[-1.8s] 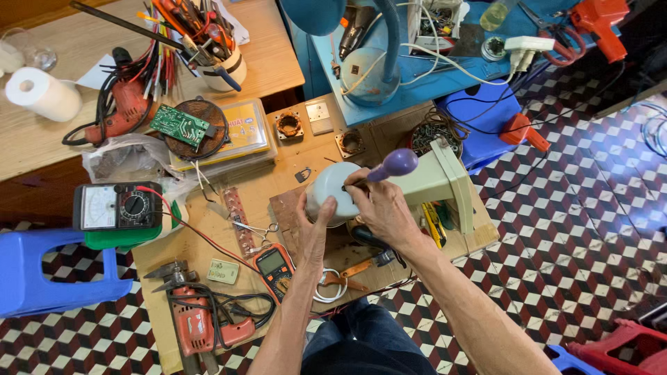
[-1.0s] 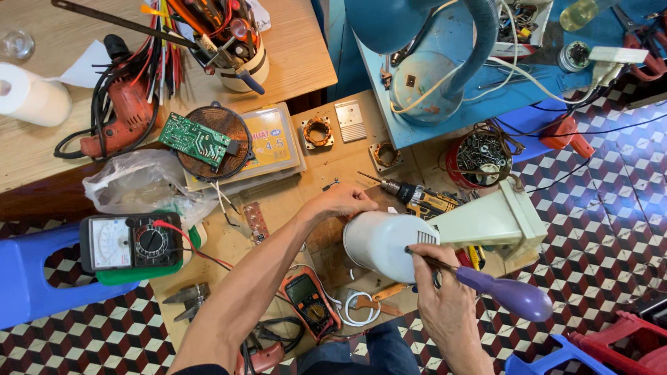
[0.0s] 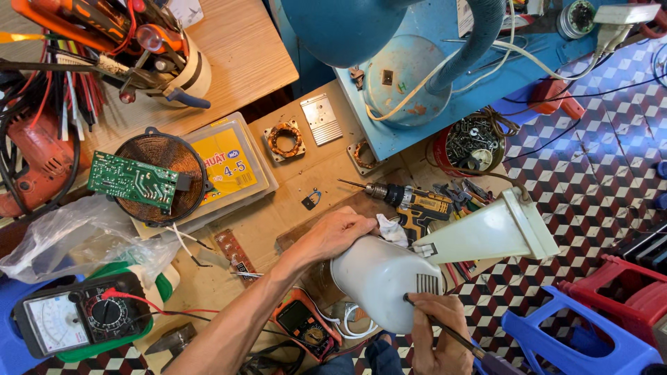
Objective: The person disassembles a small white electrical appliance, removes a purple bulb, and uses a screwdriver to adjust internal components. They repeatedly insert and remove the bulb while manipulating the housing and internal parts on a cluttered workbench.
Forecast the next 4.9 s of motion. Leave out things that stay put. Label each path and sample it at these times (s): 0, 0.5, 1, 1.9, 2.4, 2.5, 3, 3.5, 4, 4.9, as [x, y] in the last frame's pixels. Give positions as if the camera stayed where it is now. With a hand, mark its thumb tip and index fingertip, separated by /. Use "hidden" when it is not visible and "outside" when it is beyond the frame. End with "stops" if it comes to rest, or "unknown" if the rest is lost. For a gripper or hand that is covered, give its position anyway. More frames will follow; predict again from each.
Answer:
white fan motor housing with pale green base: [390, 281] [382, 293] [395, 290] [386, 292] [377, 283] [376, 283] [389, 282] [386, 288] stops
purple-handled screwdriver: [482, 356] hidden hidden [406, 258] [408, 260] [402, 265] outside outside outside [425, 337]
left hand: [369, 224]/[374, 233] [315, 263]/[320, 230] [384, 317]/[376, 283] [390, 298]/[373, 280] [375, 285]/[366, 275] [377, 286]/[367, 277] [384, 283]/[371, 274] [419, 298]/[341, 281] [414, 299]/[341, 279] [414, 303]/[343, 284]
right hand: [417, 311]/[421, 304] [407, 328]/[410, 341] [402, 347]/[403, 337] [395, 305]/[393, 293] [380, 303]/[393, 283] [377, 304]/[391, 283] outside outside outside [407, 373]/[405, 314]

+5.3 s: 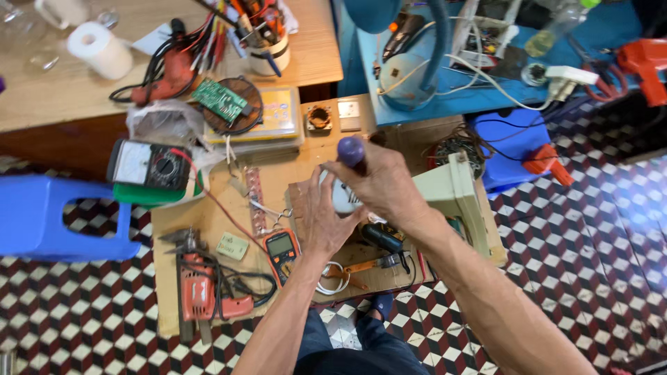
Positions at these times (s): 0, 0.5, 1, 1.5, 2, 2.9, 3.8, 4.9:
white fan motor housing with pale green base: [346, 194] [457, 198] [459, 208] [447, 205] [464, 196] [458, 194] [371, 190] [364, 192]
purple-handled screwdriver: [352, 154] [375, 161] hidden hidden hidden [385, 153] [393, 153] [399, 166]
left hand: [373, 211]/[333, 168] [364, 192]/[361, 183] [359, 193]/[357, 186] [360, 198]/[357, 190] [372, 199]/[368, 192] [374, 209]/[369, 174] [378, 199]/[373, 182] [376, 221]/[362, 164]
right hand: [329, 168]/[343, 161] [362, 170]/[373, 161] [332, 128]/[377, 75] [354, 182]/[361, 167] [379, 180]/[381, 140] [373, 161]/[388, 142] [373, 160]/[398, 147] [368, 192]/[366, 182]

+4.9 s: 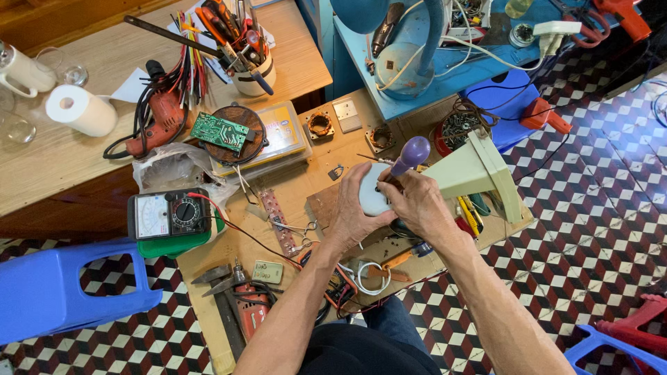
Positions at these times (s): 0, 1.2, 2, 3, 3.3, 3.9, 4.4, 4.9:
white fan motor housing with pale green base: [375, 192] [376, 197] [376, 193] [391, 194] [397, 194] [392, 187] [391, 183] [394, 190]
purple-handled screwdriver: [407, 159] [404, 160] [410, 155] [406, 154] [419, 154] [449, 147] [512, 275] [453, 223]
left hand: [394, 218]/[366, 165] [396, 222]/[367, 169] [397, 217]/[368, 164] [387, 192]/[382, 185] [390, 193]/[385, 184] [402, 199]/[385, 166] [399, 195]/[383, 162] [400, 203]/[383, 170]
right hand: [383, 193]/[378, 183] [381, 189]/[391, 184] [377, 181]/[388, 179] [405, 170]/[405, 130] [398, 162]/[425, 147] [430, 146]/[452, 131] [530, 281]/[530, 283] [455, 226]/[457, 219]

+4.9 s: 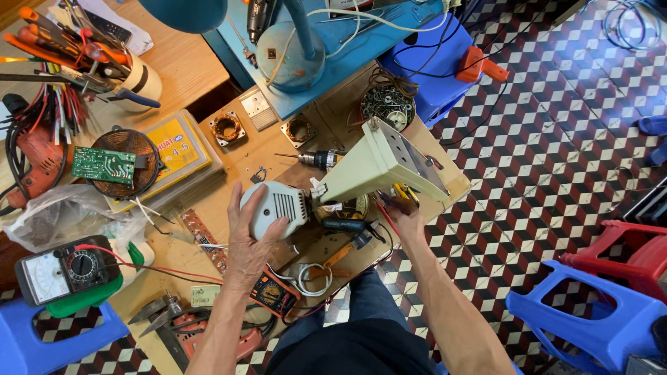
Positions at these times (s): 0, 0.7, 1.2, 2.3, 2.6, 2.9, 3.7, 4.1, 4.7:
white fan motor housing with pale green base: [279, 208] [279, 202] [273, 211] [271, 210] [273, 214] [268, 215] [271, 213] [270, 218] [271, 220]
left hand: [287, 223]/[264, 188] [286, 216]/[263, 182] [281, 223]/[259, 188] [258, 224]/[245, 207] [261, 229]/[248, 214] [260, 231]/[248, 216] [272, 220]/[260, 204] [275, 222]/[261, 207] [281, 228]/[263, 211]
right hand: [393, 207]/[394, 198] [400, 234]/[401, 233] [353, 272]/[353, 259] [408, 139]/[407, 138] [397, 112]/[395, 114] [381, 116]/[378, 113] [404, 225]/[404, 237] [403, 227]/[407, 212] [369, 279]/[369, 267]

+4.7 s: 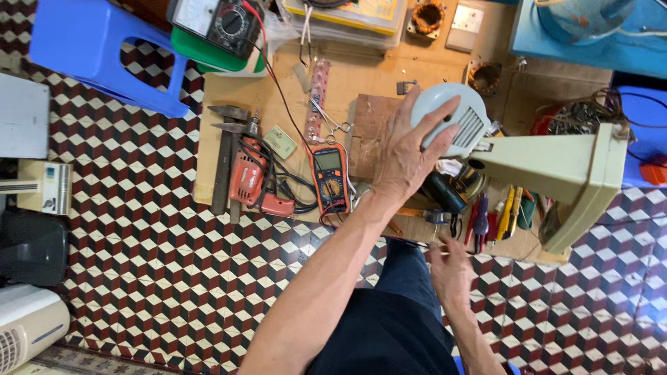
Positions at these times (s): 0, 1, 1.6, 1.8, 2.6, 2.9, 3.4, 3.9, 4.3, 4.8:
white fan motor housing with pale green base: [454, 121] [467, 117] [478, 116] [476, 115] [474, 109] [459, 114] [452, 115] [455, 116] [453, 117] [444, 123]
left hand: [455, 137]/[455, 105] [472, 133]/[470, 89] [480, 127]/[472, 84] [478, 128]/[471, 86] [473, 124]/[471, 83] [451, 131]/[463, 96] [442, 131]/[445, 94] [452, 139]/[451, 102] [450, 143]/[448, 107] [438, 150]/[435, 114]
right hand: [436, 247]/[442, 238] [477, 226]/[489, 221] [479, 245]/[496, 234] [485, 244]/[500, 240] [535, 225]/[542, 218] [575, 191]/[575, 182] [600, 166]/[590, 157] outside [651, 81]/[615, 85] outside

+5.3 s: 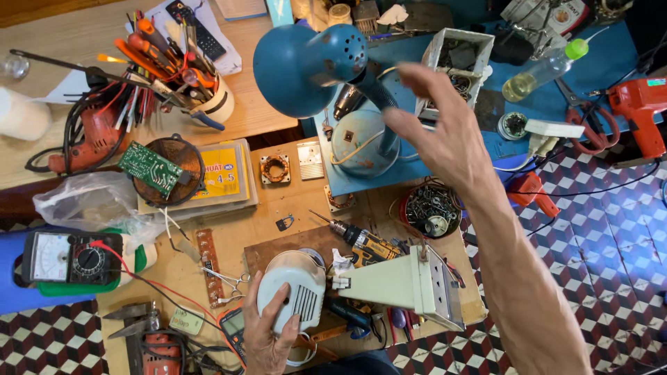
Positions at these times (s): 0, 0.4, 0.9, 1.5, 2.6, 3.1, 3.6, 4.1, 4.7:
metal tweezers: [444, 142] [444, 142] [444, 142] [444, 142] hidden [321, 291] [305, 296] [302, 307] [308, 295]
left hand: [296, 315]/[285, 286] [300, 314]/[287, 286] [294, 316]/[281, 287] [295, 309]/[285, 280] [290, 308]/[278, 281] [315, 306]/[277, 271] stops
right hand: [392, 121]/[407, 73] [479, 73]/[464, 87] [502, 249]/[494, 248] [477, 217]/[475, 207] [455, 202]/[456, 197] [317, 294]/[319, 276] [298, 300]/[294, 288] [296, 308]/[289, 297] [296, 296]/[295, 287]

